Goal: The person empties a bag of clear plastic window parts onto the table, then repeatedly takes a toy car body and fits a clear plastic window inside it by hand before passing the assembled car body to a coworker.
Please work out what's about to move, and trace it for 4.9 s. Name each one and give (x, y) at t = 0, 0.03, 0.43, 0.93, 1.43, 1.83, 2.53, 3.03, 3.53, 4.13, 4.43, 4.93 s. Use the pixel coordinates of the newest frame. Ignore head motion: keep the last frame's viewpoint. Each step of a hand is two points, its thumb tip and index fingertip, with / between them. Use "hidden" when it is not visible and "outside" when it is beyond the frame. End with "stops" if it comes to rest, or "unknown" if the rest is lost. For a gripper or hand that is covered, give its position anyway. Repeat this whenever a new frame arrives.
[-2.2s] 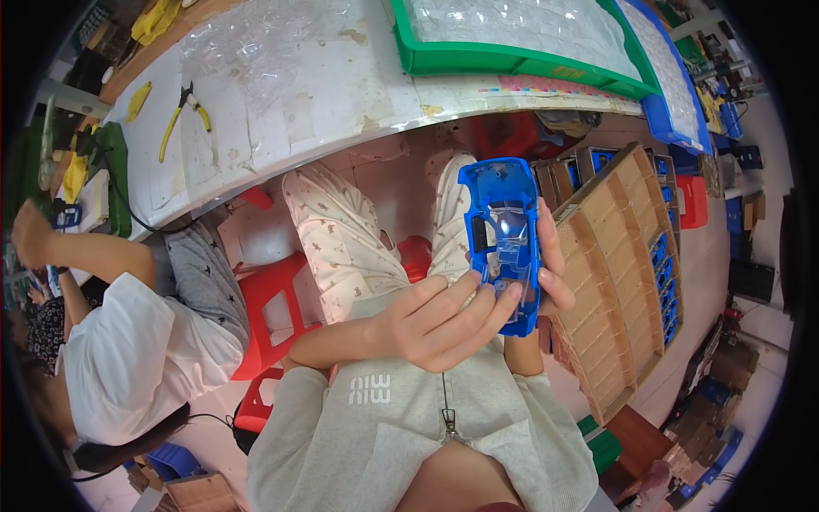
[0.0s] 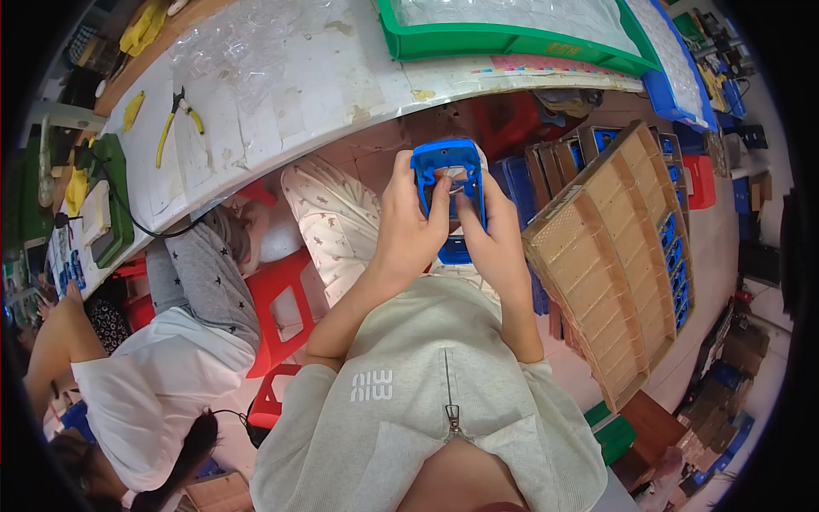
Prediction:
blue toy car body: (450, 198) (449, 196) (444, 191) (453, 191) (449, 173) (427, 197) (443, 208) (448, 211) (430, 225) (412, 222) (167, 155) (138, 150)
clear plastic car window: (452, 192) (450, 191) (447, 187) (453, 185) (442, 192) (432, 200) (444, 207) (449, 210) (432, 225) (418, 223) hidden hidden
left hand: (446, 178)/(434, 163) (445, 176)/(433, 161) (439, 172)/(423, 156) (464, 202)/(456, 178) (474, 226)/(440, 175) (401, 227)/(426, 170) (410, 219)/(451, 190) (419, 222)/(444, 189) (404, 243)/(429, 202) (396, 248)/(399, 200) (185, 156)/(163, 158) (220, 100)/(199, 85)
right hand: (460, 200)/(456, 185) (458, 202)/(454, 185) (459, 205)/(455, 193) (465, 200)/(460, 190) (457, 216)/(477, 163) (485, 282)/(526, 198) (540, 311)/(499, 236) (521, 255)/(517, 195) (472, 300)/(461, 293) (492, 283)/(477, 282) (490, 262)/(480, 265) (489, 252)/(481, 254)

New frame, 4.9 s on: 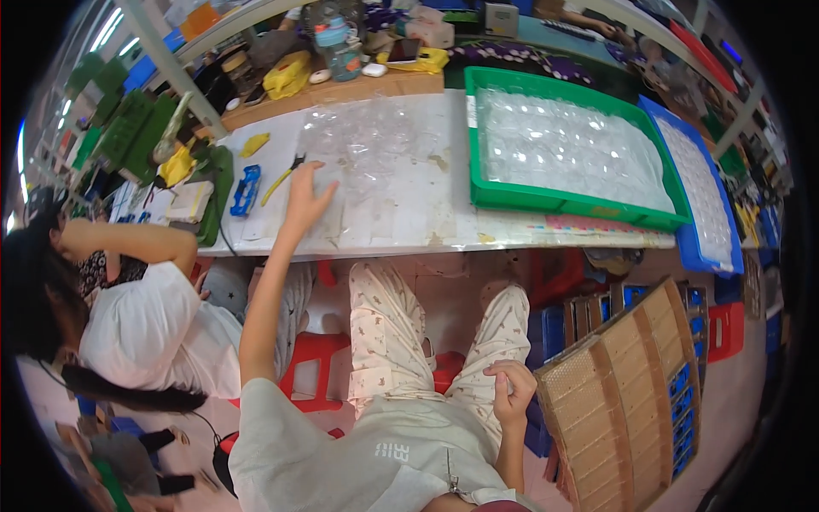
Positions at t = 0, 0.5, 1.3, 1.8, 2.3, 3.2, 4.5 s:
blue toy car body: (680, 379) (680, 379) (686, 375) (672, 392) (553, 369) (522, 361) (510, 352)
clear plastic car window: hidden (330, 169) (407, 215) (409, 224) (476, 329) (524, 366) (513, 348)
left hand: (325, 183)/(313, 162) (337, 182)/(339, 170) (390, 207)/(400, 195) (420, 248)/(417, 232) (463, 345)/(465, 340) (494, 396)/(510, 394) (512, 338)/(505, 331)
right hand: (498, 371)/(492, 372) (605, 378)/(603, 378) (680, 369)/(688, 378) (678, 399)/(679, 390) (582, 374)/(556, 347) (553, 365)/(532, 338) (519, 348)/(520, 345)

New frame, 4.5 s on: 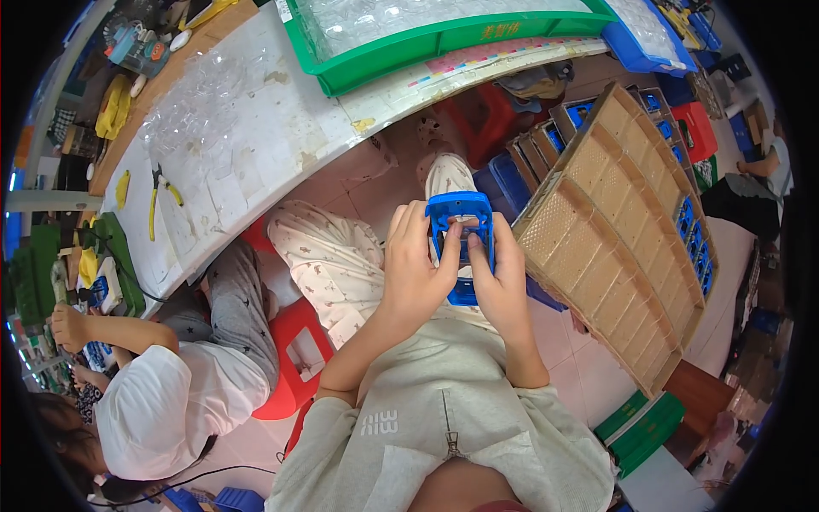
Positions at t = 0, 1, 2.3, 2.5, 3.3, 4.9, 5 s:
blue toy car body: (462, 246) (469, 248) (454, 228) (451, 232) (455, 235) (435, 238) (440, 237)
clear plastic car window: (463, 239) (469, 240) (456, 222) (453, 224) (456, 229) (443, 232) (448, 233)
left hand: (455, 228)/(442, 223) (463, 232)/(453, 214) (464, 241)/(460, 211) (463, 236)/(462, 213) (458, 251)/(460, 220) (411, 263)/(439, 218) (411, 262)/(437, 222)
right hand: (471, 235)/(471, 230) (478, 237)/(472, 216) (467, 240)/(461, 217) (465, 241)/(459, 220) (461, 247)/(462, 207) (493, 314)/(499, 232) (479, 316)/(486, 231)

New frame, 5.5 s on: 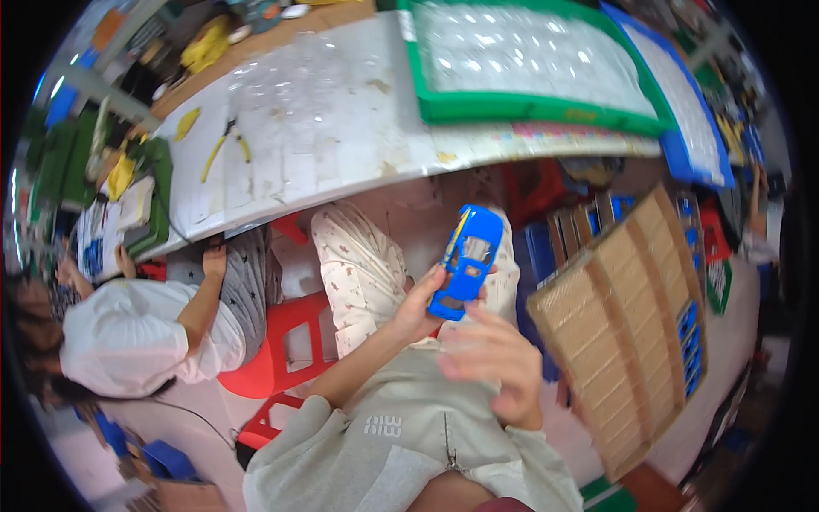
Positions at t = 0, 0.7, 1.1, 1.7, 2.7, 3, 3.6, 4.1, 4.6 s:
blue toy car body: (466, 262) (186, 156) (189, 160) (189, 160) hidden hidden hidden hidden hidden
blue toy car body: (687, 321) (687, 321) (687, 321) (687, 321) (687, 321) (685, 319) (688, 321) (710, 332) (606, 305)
clear plastic car window: hidden hidden hidden hidden (295, 129) (380, 142) (375, 138) (380, 133) (437, 190)
yellow-handled cutting pliers: (228, 141) (228, 141) (228, 141) (218, 132) stops
left hand: (433, 261)/(473, 254) (201, 158)/(190, 162) (261, 143)/(222, 140) (237, 127)/(216, 135) (283, 142)/(286, 124) (376, 158)/(388, 139) (402, 153)/(397, 137) (417, 151)/(398, 122) (433, 223)/(448, 205)

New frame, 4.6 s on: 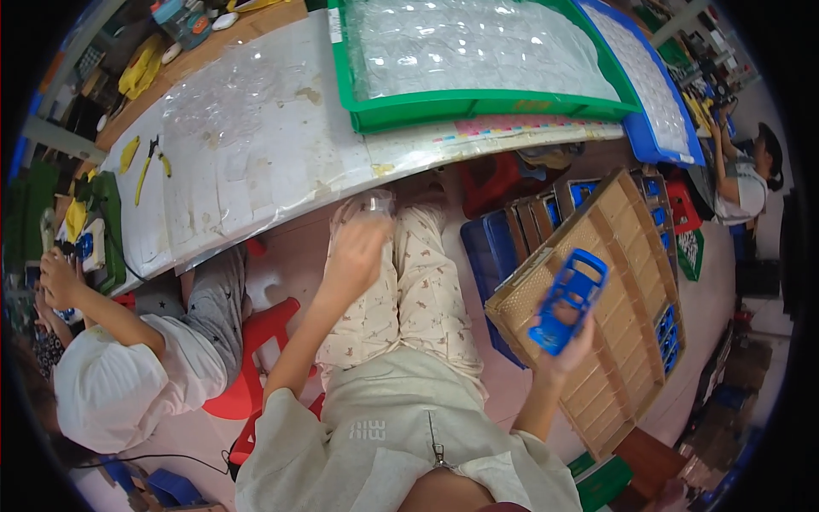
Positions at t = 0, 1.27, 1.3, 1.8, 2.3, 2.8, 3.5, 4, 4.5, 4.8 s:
blue toy car body: (568, 302) (522, 288) (522, 288) (518, 284) (508, 286) (503, 293) (488, 295) (477, 304) (475, 291) (474, 291)
clear plastic car window: (374, 205) (373, 205) (384, 233) (425, 255) (501, 300) (497, 302) (490, 293) (479, 305) (475, 286) (474, 286)
left hand: (374, 240)/(386, 219) (377, 246)/(386, 233) (383, 256)/(391, 243) (411, 283)/(429, 270) (474, 350)/(491, 343) (472, 346)/(494, 337) (486, 347)/(492, 304) (473, 285)/(468, 270) (467, 274)/(459, 262) (466, 275)/(459, 263)
right hand: (593, 307)/(570, 285) (548, 310)/(532, 261) (547, 308)/(531, 260) (562, 360)/(550, 269) (538, 306)/(527, 260) (520, 331)/(523, 261) (518, 328)/(508, 266) (503, 338)/(494, 271) (479, 282)/(474, 275) (478, 279)/(470, 274)

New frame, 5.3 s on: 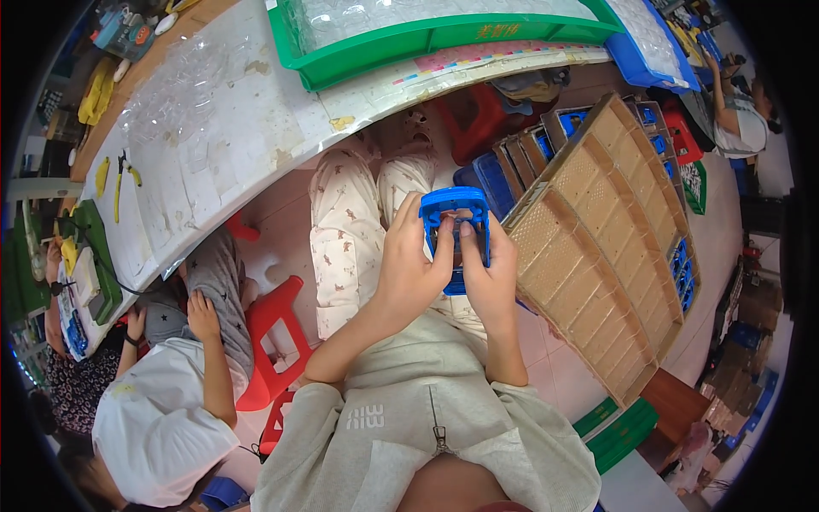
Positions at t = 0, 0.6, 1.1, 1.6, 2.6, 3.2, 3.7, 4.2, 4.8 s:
blue toy car body: (456, 238) (445, 231) (450, 232) (453, 226) (117, 252) (108, 240) stops
blue toy car body: (680, 257) (680, 257) (680, 257) (680, 257) (680, 257) (680, 257) (676, 251) (681, 252) (696, 252)
clear plastic car window: hidden hidden hidden hidden hidden (214, 161) (280, 141) (278, 147) (335, 158)
left hand: (447, 222)/(447, 211) (435, 215)/(435, 202) (459, 241)/(457, 218) (460, 238)/(448, 208) (134, 198)/(114, 201) (214, 168)/(213, 154) (288, 153)/(284, 130) (284, 152)/(280, 133) (324, 182)/(328, 159)
right hand: (464, 223)/(457, 223) (456, 237)/(449, 217) (460, 236)/(452, 219) (459, 234)/(452, 217) (387, 275)/(378, 249) (553, 242)/(554, 231) (668, 258)/(671, 263) (681, 235)/(677, 237) (698, 269)/(692, 235)

